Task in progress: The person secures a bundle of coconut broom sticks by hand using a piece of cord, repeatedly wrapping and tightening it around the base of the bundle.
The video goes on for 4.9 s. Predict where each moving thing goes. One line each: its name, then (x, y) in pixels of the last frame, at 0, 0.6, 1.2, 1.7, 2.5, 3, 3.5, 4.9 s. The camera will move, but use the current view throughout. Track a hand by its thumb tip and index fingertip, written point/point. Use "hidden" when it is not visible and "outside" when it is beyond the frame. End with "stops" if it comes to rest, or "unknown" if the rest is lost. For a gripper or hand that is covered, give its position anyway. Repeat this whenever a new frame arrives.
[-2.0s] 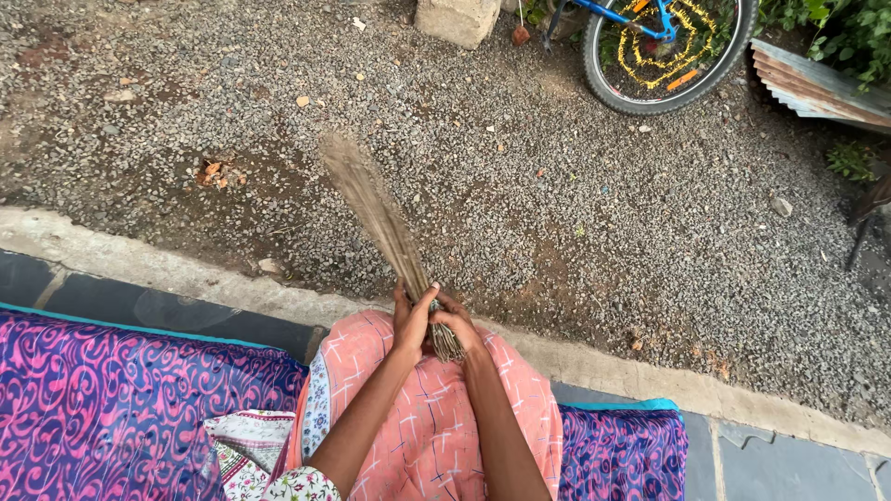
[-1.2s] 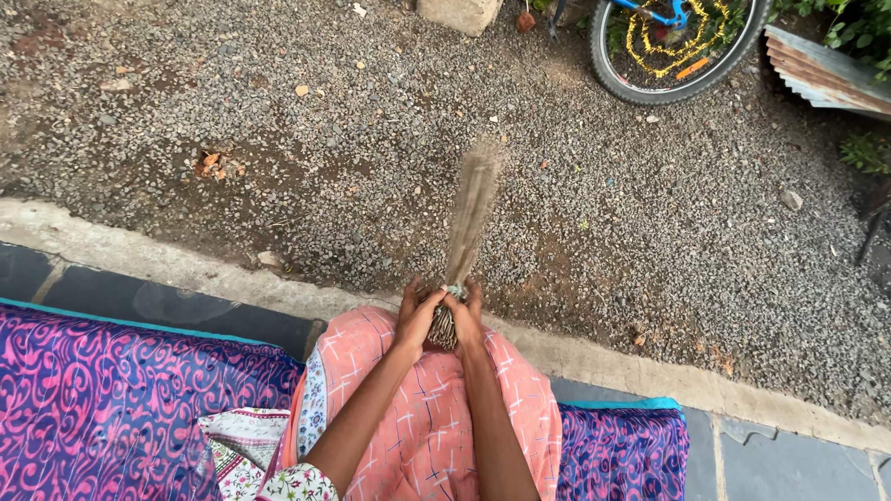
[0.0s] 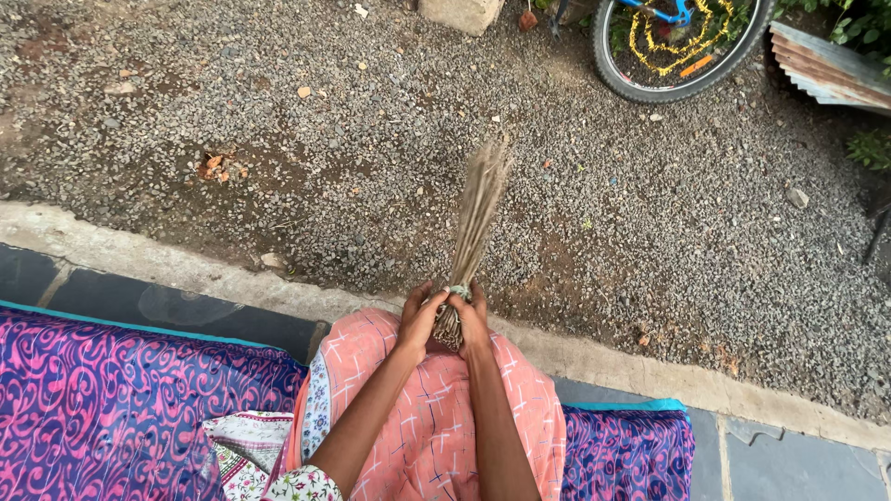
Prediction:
tied bundle of coconut broom sticks: (469, 248) (462, 248) (543, 264) (493, 253) (486, 286) (581, 269) (469, 247) (544, 301)
right hand: (453, 299)/(469, 278) (458, 293)/(449, 292) (487, 290)/(504, 280) (491, 287)/(485, 281) (548, 333)/(524, 318) (570, 334)/(560, 327) (486, 296)/(471, 294) (534, 321)/(534, 321)

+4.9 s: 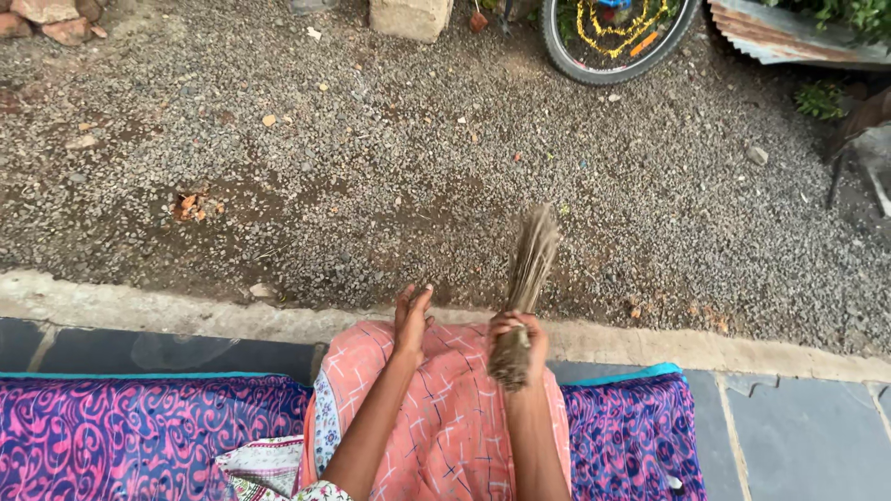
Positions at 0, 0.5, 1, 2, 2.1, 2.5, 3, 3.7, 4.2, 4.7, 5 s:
tied bundle of coconut broom sticks: (525, 292) (439, 282) (505, 258) (484, 289) (495, 287) (452, 282) (442, 253) (359, 301) (378, 267) (424, 286) (416, 301)
left hand: (427, 290)/(412, 284) (429, 290)/(414, 284) (430, 290)/(415, 283) (425, 291)/(412, 287) (425, 291)/(411, 285) (425, 291)/(409, 285) (456, 301)/(461, 307) (420, 286)/(430, 292) (443, 289)/(449, 291) (464, 301)/(481, 308) (455, 299)/(471, 306)
right hand: (518, 313)/(518, 313) (467, 309)/(459, 312) (486, 318)/(475, 310) (489, 303)/(486, 303) (475, 316)/(474, 316) (486, 306)/(469, 295) (487, 308)/(459, 311) (473, 304)/(459, 281) (488, 324)/(488, 292) (524, 343)/(521, 309) (538, 313)/(533, 290)

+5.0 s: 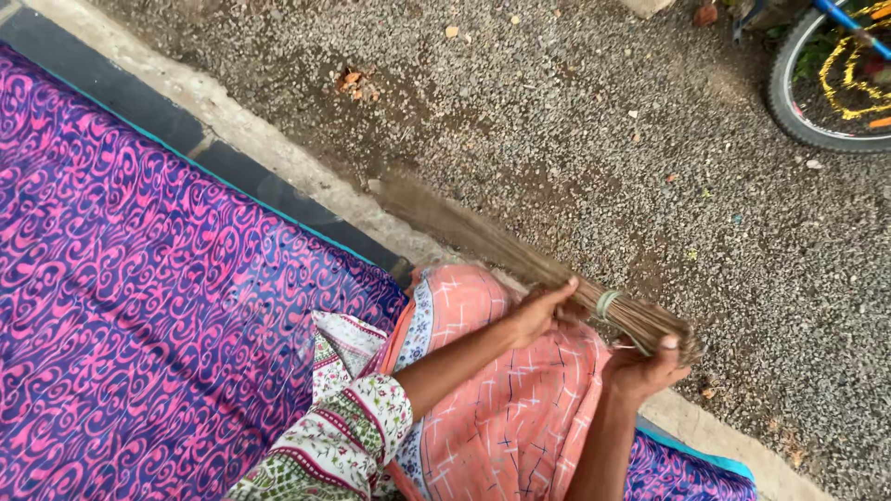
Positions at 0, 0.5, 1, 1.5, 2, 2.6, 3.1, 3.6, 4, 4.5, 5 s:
tied bundle of coconut broom sticks: (536, 267) (552, 254) (559, 258) (508, 232) (469, 209) (485, 200) (503, 200) (454, 215) (512, 172) (439, 182) (430, 186)
left hand: (573, 284)/(583, 298) (566, 281)/(579, 288) (564, 271)/(583, 291) (542, 253)/(546, 278) (526, 248)/(527, 257) (541, 248)/(544, 256) (561, 256)/(561, 256) (537, 248)/(531, 251) (553, 246)/(538, 223) (509, 227)/(499, 221) (485, 223)/(480, 218)
right hand: (671, 339)/(670, 314) (643, 362)/(650, 323) (592, 334)/(612, 323) (568, 319)/(588, 302) (544, 315)/(564, 291) (553, 310)/(571, 282) (572, 300)/(588, 275) (551, 281)/(559, 260) (537, 290)/(558, 268) (514, 273)/(524, 245) (492, 268)/(494, 238)

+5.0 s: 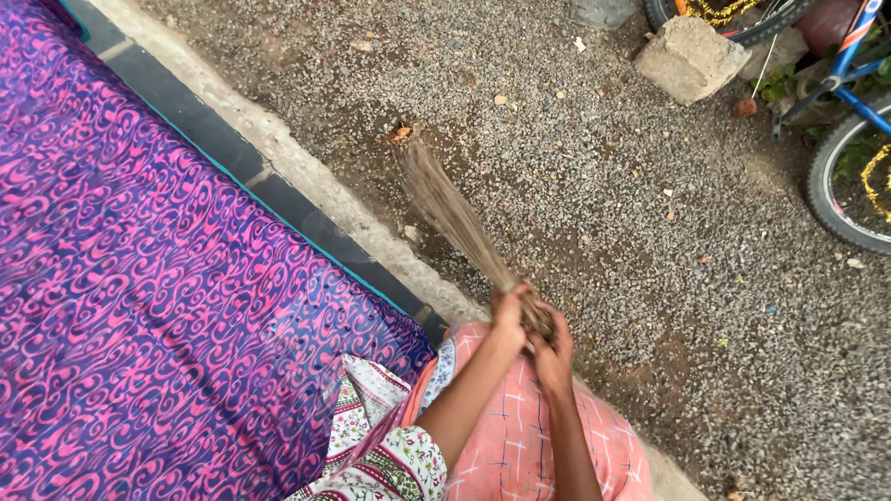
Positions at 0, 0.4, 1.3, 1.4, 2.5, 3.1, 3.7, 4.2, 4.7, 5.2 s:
tied bundle of coconut broom sticks: (477, 244) (452, 199) (457, 214) (449, 216) (475, 219) (458, 207) (420, 209) (405, 192) (423, 218) (405, 191)
left hand: (527, 285)/(522, 279) (506, 265)/(492, 254) (499, 259)/(496, 255) (489, 253)/(489, 254) (511, 266)/(502, 258) (508, 264)/(484, 250) (487, 260)/(451, 252) (457, 267)/(421, 245) (464, 270)/(451, 253) (447, 255)/(430, 235)
right hand: (531, 332)/(536, 302) (508, 316)/(516, 286) (501, 299)/(512, 274) (496, 302)/(505, 274) (516, 314)/(525, 288) (518, 314)/(525, 285) (510, 313)/(523, 284) (513, 313)/(523, 289) (511, 313)/(518, 290) (466, 292)/(469, 271)

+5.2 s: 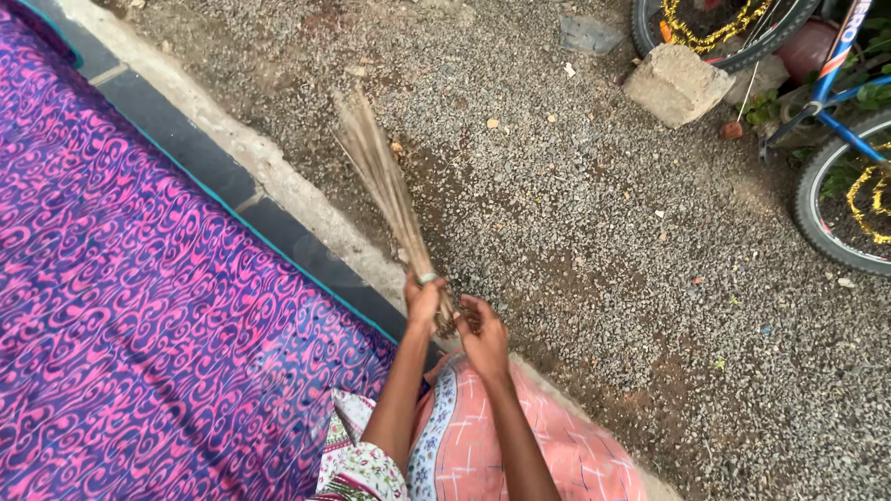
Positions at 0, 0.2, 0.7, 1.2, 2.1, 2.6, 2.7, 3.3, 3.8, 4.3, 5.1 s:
tied bundle of coconut broom sticks: (400, 216) (385, 200) (462, 201) (414, 219) (434, 201) (421, 208) (419, 203) (420, 207) (435, 222) (433, 191) (433, 223)
left hand: (442, 280)/(425, 260) (423, 265)/(411, 250) (452, 280)/(447, 251) (401, 274)/(394, 240) (416, 278)/(405, 243) (387, 274)/(385, 238) (387, 273)/(382, 238) (390, 282)/(381, 245) (401, 293)/(400, 260) (417, 254)/(409, 240) (401, 280)/(393, 257)

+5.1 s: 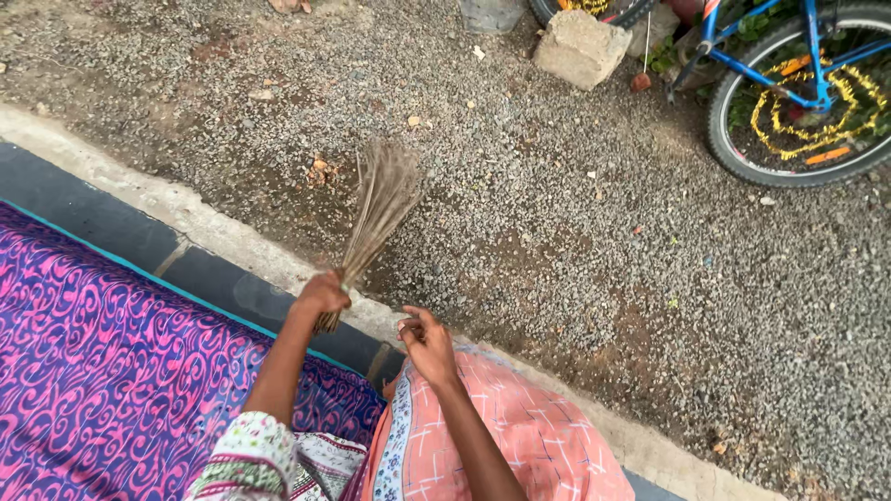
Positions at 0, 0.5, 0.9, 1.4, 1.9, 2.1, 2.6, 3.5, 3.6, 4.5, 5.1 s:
tied bundle of coconut broom sticks: (366, 237) (339, 217) (407, 218) (393, 236) (444, 209) (464, 212) (472, 249) (545, 252) (520, 244) (530, 267) (502, 250)
left hand: (347, 301)/(334, 279) (329, 291)/(321, 271) (363, 305)/(358, 264) (380, 301)/(365, 273) (440, 296)/(431, 270) (482, 289)/(475, 267) (485, 306)/(483, 298) (481, 299)/(474, 289) (475, 297)/(467, 289) stops
right hand: (403, 328)/(405, 309) (402, 333)/(400, 311) (403, 332)/(401, 309) (396, 334)/(398, 314) (453, 309)/(457, 294) (488, 310)/(471, 299) (497, 302)/(479, 304) (525, 304)/(533, 286) (511, 311)/(519, 282) (523, 318)/(537, 296) (505, 291)/(514, 271)

